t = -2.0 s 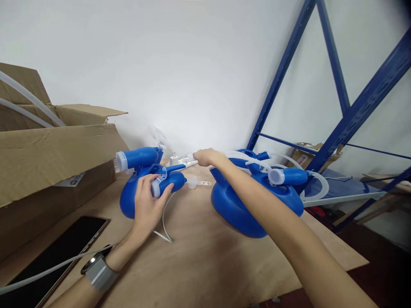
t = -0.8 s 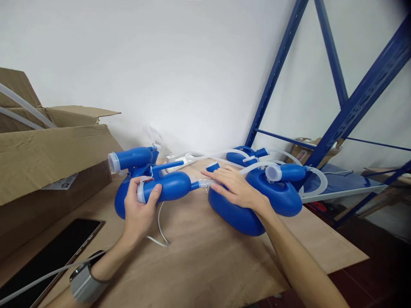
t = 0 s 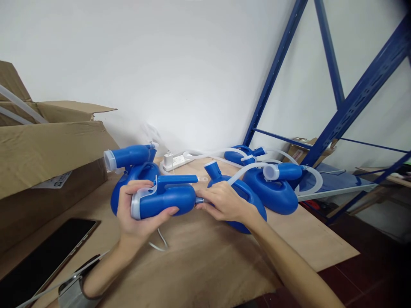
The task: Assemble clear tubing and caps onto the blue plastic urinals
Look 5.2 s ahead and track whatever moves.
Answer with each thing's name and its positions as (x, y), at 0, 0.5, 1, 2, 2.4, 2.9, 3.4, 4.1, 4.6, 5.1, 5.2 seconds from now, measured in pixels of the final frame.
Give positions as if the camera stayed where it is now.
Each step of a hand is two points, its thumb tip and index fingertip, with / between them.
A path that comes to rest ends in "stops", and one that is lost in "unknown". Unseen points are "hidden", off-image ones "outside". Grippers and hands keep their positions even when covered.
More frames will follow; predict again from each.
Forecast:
blue urinal funnel with handle: (167, 199) (157, 180) (175, 185) (177, 187) (176, 188) (176, 188) (175, 187) (173, 183) (127, 157) (150, 167) (154, 168)
clear tube with end cap: (249, 168) (230, 148) (239, 155) (240, 156) (242, 156) (243, 155) (243, 156) (243, 157) (240, 79) (260, 47) (289, 46)
left hand: (175, 201)/(147, 190) (150, 176)/(138, 177) (176, 193)/(155, 181) (177, 197)/(157, 182) (177, 197)/(157, 184) (177, 197)/(157, 184) (177, 195)/(157, 183) (174, 192)/(153, 182) (114, 161)/(113, 169) (143, 173)/(134, 175) (151, 176)/(136, 175)
right hand: (195, 204)/(193, 197) (198, 184)/(193, 175) (207, 178)/(197, 167) (201, 181)/(216, 158) (206, 178)/(223, 158) (203, 179)/(223, 161) (202, 180)/(221, 163) (234, 193)/(232, 178) (255, 148)/(284, 139) (265, 92)/(259, 104) (268, 78)/(250, 93)

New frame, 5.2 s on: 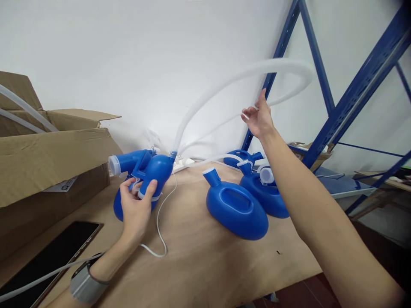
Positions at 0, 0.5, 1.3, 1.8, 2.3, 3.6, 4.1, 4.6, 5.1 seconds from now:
blue urinal funnel with handle: (156, 173) (145, 170) (160, 179) (174, 191) (186, 211) stops
clear tube with end cap: (276, 65) (217, 89) (225, 97) (198, 187) (216, 165) (206, 141) (210, 141) stops
blue urinal jug: (237, 210) (237, 210) (237, 210) (237, 210) (237, 210) (225, 216) (224, 217) (222, 219) (225, 213)
left hand: (153, 181)/(138, 180) (145, 178)/(130, 177) (159, 184)/(151, 180) (172, 198)/(165, 189) (203, 186)/(205, 165) (209, 185)/(204, 181) (202, 186)/(196, 194) (199, 186)/(193, 193) (187, 196)/(201, 175)
right hand: (261, 90)/(246, 102) (207, 146)/(216, 122) (217, 137)/(216, 133) (236, 184)/(233, 182) (219, 178)/(219, 163) (206, 200)/(198, 188) (203, 193)/(195, 189) (202, 191)/(199, 197) (209, 187)/(207, 181)

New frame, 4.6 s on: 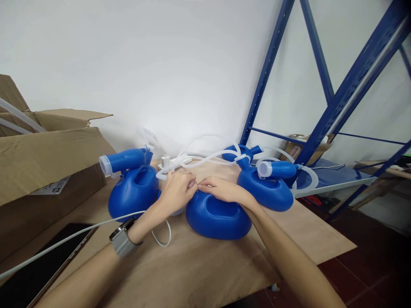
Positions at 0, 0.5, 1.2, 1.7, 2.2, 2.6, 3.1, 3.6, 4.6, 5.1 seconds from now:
blue urinal funnel with handle: (178, 210) (178, 210) (169, 197) (170, 187) (159, 160) (154, 144) (158, 136) (182, 155) (199, 171) (194, 170)
clear tube with end cap: (205, 136) (207, 134) (199, 135) (201, 133) (192, 128) (191, 118) (198, 102) (196, 123) (219, 127) (216, 121)
blue urinal jug: (218, 215) (222, 208) (231, 200) (230, 199) (230, 199) (232, 196) (219, 191) (209, 197) (208, 202) (208, 204)
left hand: (194, 182)/(188, 190) (183, 193)/(196, 172) (178, 205)/(180, 182) (170, 193)/(179, 185) (166, 159)/(166, 152) (154, 144)/(152, 132) (156, 137)/(153, 125) (184, 154)/(176, 148) (190, 176)/(189, 169) (178, 173)/(180, 157)
right hand: (197, 187)/(195, 194) (205, 183)/(203, 177) (217, 179)/(220, 173) (213, 179)/(216, 173) (216, 180)/(215, 174) (225, 183)/(224, 174) (224, 174)/(222, 160) (213, 179)/(211, 166) (209, 190)/(205, 174) (209, 189)/(206, 172)

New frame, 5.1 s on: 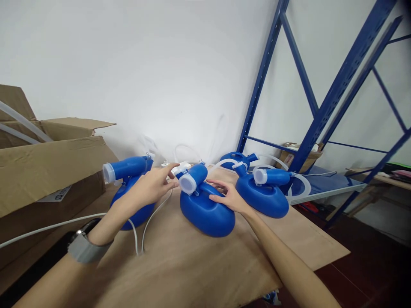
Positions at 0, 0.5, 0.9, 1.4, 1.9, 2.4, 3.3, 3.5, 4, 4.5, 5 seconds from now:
blue urinal funnel with handle: (195, 177) (222, 94) (203, 122) (208, 149) stops
clear tube with end cap: (215, 133) (277, 85) (238, 78) (242, 118) stops
blue urinal jug: (207, 210) (210, 137) (207, 147) (207, 169) stops
blue urinal funnel with handle: (275, 177) (275, 177) (275, 177) (275, 177) (273, 178) (221, 205) (201, 206) (195, 202) (197, 213) (196, 219) (200, 203)
clear funnel lid with strap: (259, 177) (259, 177) (259, 177) (259, 177) (258, 177) (206, 201) (186, 200) (180, 200) (174, 218) (174, 219) (176, 230)
white rim ring: hidden hidden hidden hidden hidden hidden hidden hidden (184, 215) (184, 222) (188, 204)
clear tube with end cap: (307, 187) (307, 187) (307, 187) (307, 187) (297, 198) (257, 220) (265, 220) (261, 218) (264, 210) stops
left hand: (179, 180)/(180, 165) (164, 165)/(161, 155) (164, 177)/(167, 166) (165, 185)/(170, 171) (162, 190)/(168, 175) (171, 197)/(175, 183) (196, 218)/(206, 182) (194, 213)/(192, 182) (172, 227)/(181, 205) (175, 207)/(180, 201) (163, 209)/(172, 194)
right hand: (209, 196)/(205, 180) (227, 122)/(228, 118) (205, 134)/(205, 131) (203, 158)/(205, 156) (249, 168)/(254, 158) (222, 196)/(212, 174) (211, 218)/(205, 194) (192, 218)/(193, 187) (199, 220)/(192, 198) (196, 227)/(189, 204) (200, 211)/(197, 191)

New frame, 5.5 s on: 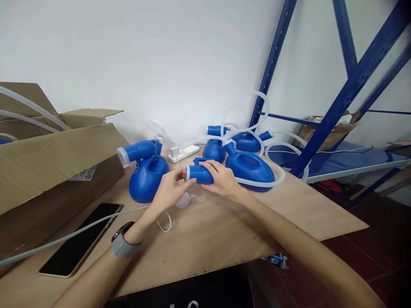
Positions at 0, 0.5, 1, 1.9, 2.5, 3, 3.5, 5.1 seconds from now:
blue urinal funnel with handle: (202, 175) (204, 184) (203, 181) (194, 176) (199, 181) (199, 180) (203, 182) (187, 184)
white rim ring: (187, 174) (185, 187) (194, 190) (207, 195) stops
clear tube with end cap: (273, 183) (275, 178) (272, 179) (260, 169) (260, 153) (262, 163) (266, 159) (248, 200)
left hand: (196, 178)/(191, 179) (195, 193)/(179, 194) (181, 187)/(185, 184) (195, 183)/(187, 171) (202, 181)/(194, 183) (198, 188)/(190, 173) (204, 187)/(195, 183) (178, 192)/(180, 179)
right hand: (201, 181)/(198, 163) (205, 191)/(199, 174) (205, 187)/(202, 169) (217, 174)/(217, 187) (220, 169)/(221, 181) (231, 160)/(223, 164) (236, 150)/(232, 164) (229, 147)/(234, 139)

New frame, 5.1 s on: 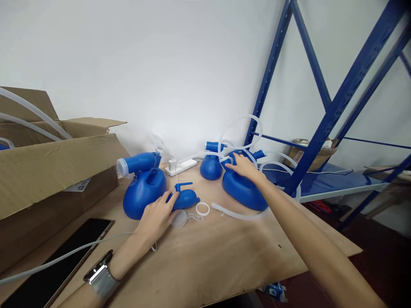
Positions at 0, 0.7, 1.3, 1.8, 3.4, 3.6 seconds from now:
clear tube with end cap: (244, 217) (244, 217) (244, 217) (244, 217) (254, 221) (254, 221)
left hand: (175, 208)/(178, 193) (175, 209)/(178, 194) (177, 208)/(183, 192) (177, 207)/(184, 193) (222, 172)/(224, 169) (223, 165)/(226, 157)
right hand: (227, 163)/(232, 155) (235, 161)/(232, 159) (226, 159)/(223, 158) (226, 157)/(224, 152) unknown

